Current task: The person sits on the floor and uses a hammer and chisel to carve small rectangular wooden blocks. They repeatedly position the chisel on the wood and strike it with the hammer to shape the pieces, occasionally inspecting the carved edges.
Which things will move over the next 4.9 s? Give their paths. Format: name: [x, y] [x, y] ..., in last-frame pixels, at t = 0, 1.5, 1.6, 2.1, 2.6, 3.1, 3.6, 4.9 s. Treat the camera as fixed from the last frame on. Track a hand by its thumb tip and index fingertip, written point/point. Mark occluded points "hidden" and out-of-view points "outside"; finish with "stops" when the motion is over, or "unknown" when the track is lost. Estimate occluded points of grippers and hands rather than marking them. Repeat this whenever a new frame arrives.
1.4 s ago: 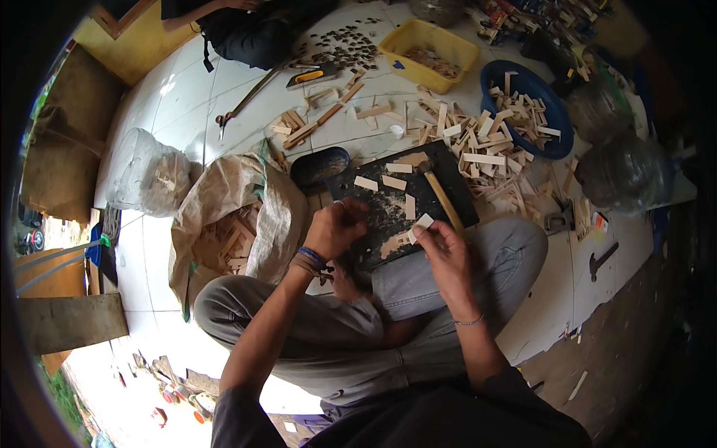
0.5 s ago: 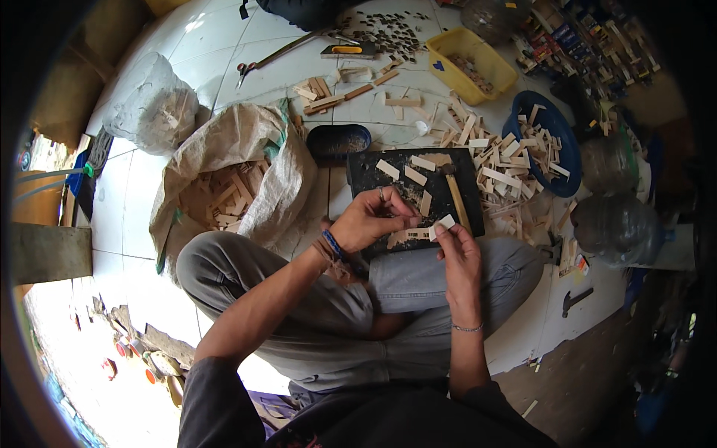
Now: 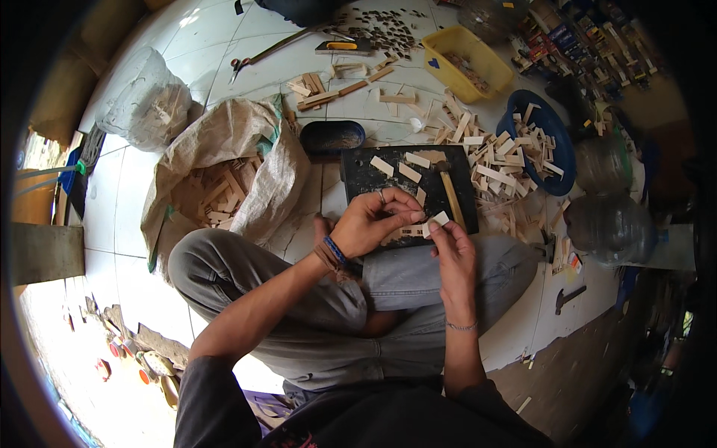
wooden-handled ball-peen hammer: [454, 203] [454, 203] [454, 203] [454, 203] [454, 203] [454, 203] [453, 202] [455, 260]
right hand: [433, 223]/[431, 225] [432, 221]/[428, 221] [431, 221]/[428, 222] [431, 222]/[428, 223] [431, 222]/[424, 223] [432, 219]/[422, 220] [452, 214]/[449, 212] [479, 298]/[477, 269]

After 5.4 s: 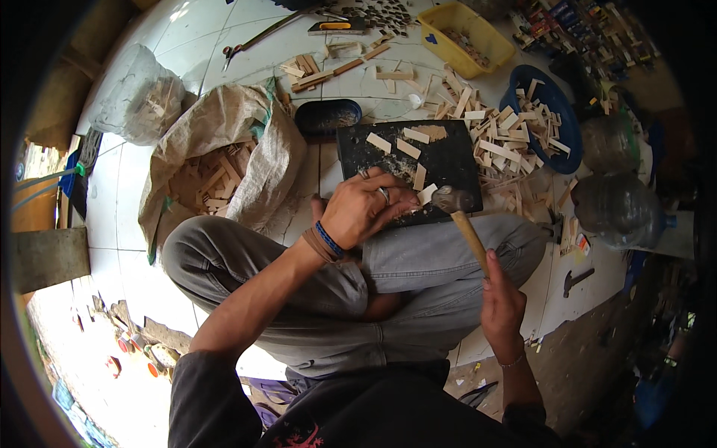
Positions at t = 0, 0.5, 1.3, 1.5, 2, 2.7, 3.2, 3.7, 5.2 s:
wooden-handled ball-peen hammer: [475, 244] [451, 169] [452, 164] [452, 162] [450, 162] [464, 174] [462, 237] [472, 235] [457, 164]
left hand: [406, 209]/[411, 199] [403, 208]/[410, 197] [417, 222]/[415, 191] [421, 218]/[421, 192] [416, 211]/[422, 198] [417, 211]/[420, 200] [418, 210]/[419, 200] [418, 213]/[421, 200] [425, 221]/[422, 199]
right hand: [480, 279]/[486, 247] [434, 194]/[434, 210] [434, 187]/[430, 203] [434, 186]/[429, 202] [432, 187]/[430, 205] [460, 211]/[457, 205] [474, 276]/[479, 241] [474, 275]/[480, 242] [442, 186]/[440, 205]

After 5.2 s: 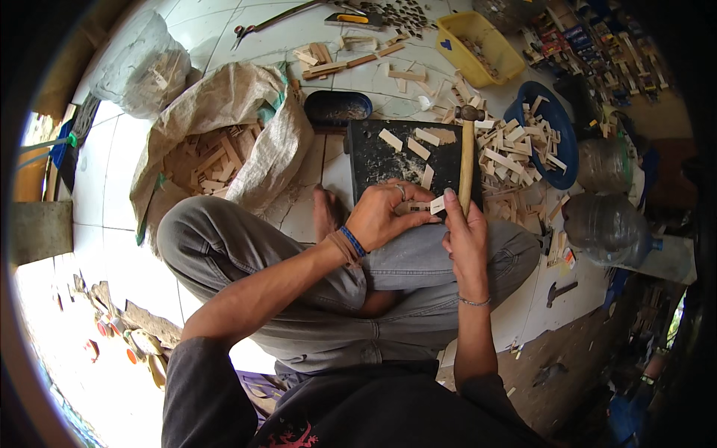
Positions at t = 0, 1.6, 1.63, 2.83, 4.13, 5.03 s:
wooden-handled ball-peen hammer: [466, 169] [460, 164] [459, 165] [479, 244] [476, 236] [483, 238]
left hand: [431, 221]/[429, 200] [429, 218]/[428, 203] [428, 218]/[427, 203] [429, 217]/[425, 204] [424, 213]/[417, 188] [424, 212]/[416, 188]
right hand: [449, 189]/[445, 208] [443, 190]/[437, 205] [445, 190]/[440, 203] [473, 281]/[490, 252] [478, 279]/[489, 248] [484, 278]/[499, 249]

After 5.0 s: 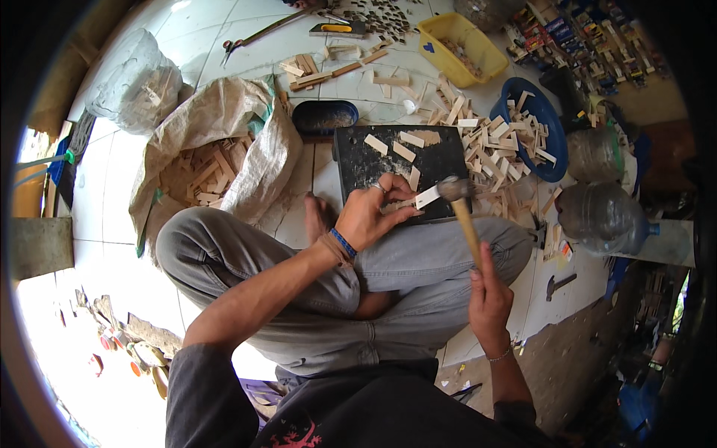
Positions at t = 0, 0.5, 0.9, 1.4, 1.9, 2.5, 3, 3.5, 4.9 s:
wooden-handled ball-peen hammer: [470, 234] [498, 236] [487, 231] [461, 194] stops
small wooden stick-and-slat assembly: [422, 199] [423, 200] [422, 199] [402, 167] [365, 156] [406, 207] [402, 214] [410, 212] [410, 208]
small rectangular wooden slat: [413, 178] [413, 178] [413, 178] [413, 178] [415, 181] [422, 217] [425, 196] [434, 198] [423, 210]
left hand: [412, 212]/[403, 190] [413, 213]/[404, 191] [412, 212]/[403, 190] [398, 183]/[388, 153] [360, 142]/[359, 129] [396, 209]/[396, 198] [398, 235]/[400, 185] [410, 225]/[413, 203] [413, 221]/[414, 200]
right hand: [476, 274]/[488, 244] [488, 277]/[509, 247] [486, 268]/[499, 237] [466, 219]/[477, 202] [413, 186]/[421, 184] [416, 220]/[416, 210] [420, 202]/[422, 197] [431, 201]/[428, 193] [427, 211]/[422, 205]

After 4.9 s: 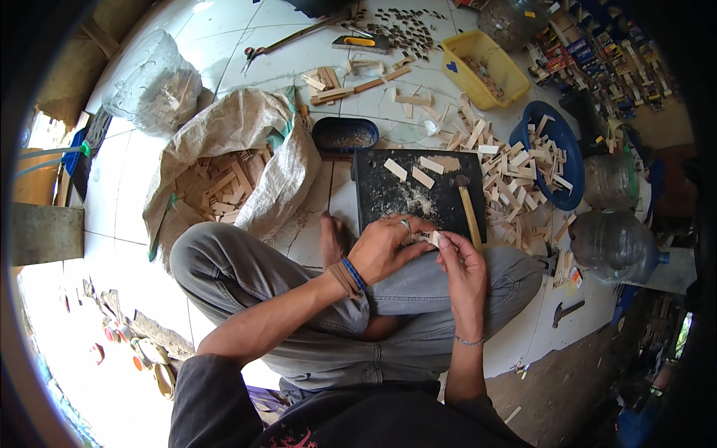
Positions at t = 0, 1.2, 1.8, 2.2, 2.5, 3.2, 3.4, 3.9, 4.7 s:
left hand: [427, 249]/[430, 229] [384, 214]/[394, 198] [394, 203]/[400, 198] [384, 194]/[389, 179] [385, 190]/[397, 175] [404, 207]/[414, 197] [419, 222]/[430, 208] [425, 229]/[431, 219] [421, 229]/[431, 225]
right hand: [442, 240]/[437, 233] [431, 232]/[427, 230] [431, 233]/[428, 229] [430, 233]/[428, 228] [428, 232]/[425, 228] [433, 231]/[430, 227] [436, 232]/[431, 229] stops

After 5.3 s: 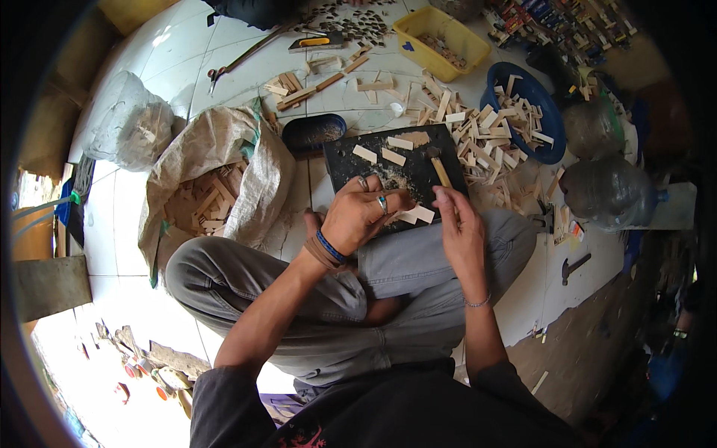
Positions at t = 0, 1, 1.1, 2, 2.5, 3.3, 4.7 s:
wooden-handled ball-peen hammer: [446, 183] [471, 235] [452, 236] [446, 179] [444, 175] stops
left hand: [394, 216]/[409, 205] [410, 205]/[401, 185] [408, 205]/[399, 186] [408, 208]/[399, 185] [421, 222]/[417, 195] [422, 220]/[418, 200] [425, 211]/[428, 200]
right hand: [435, 200]/[439, 193] [477, 271]/[482, 237] [475, 272]/[478, 237] [435, 207]/[436, 222] stops

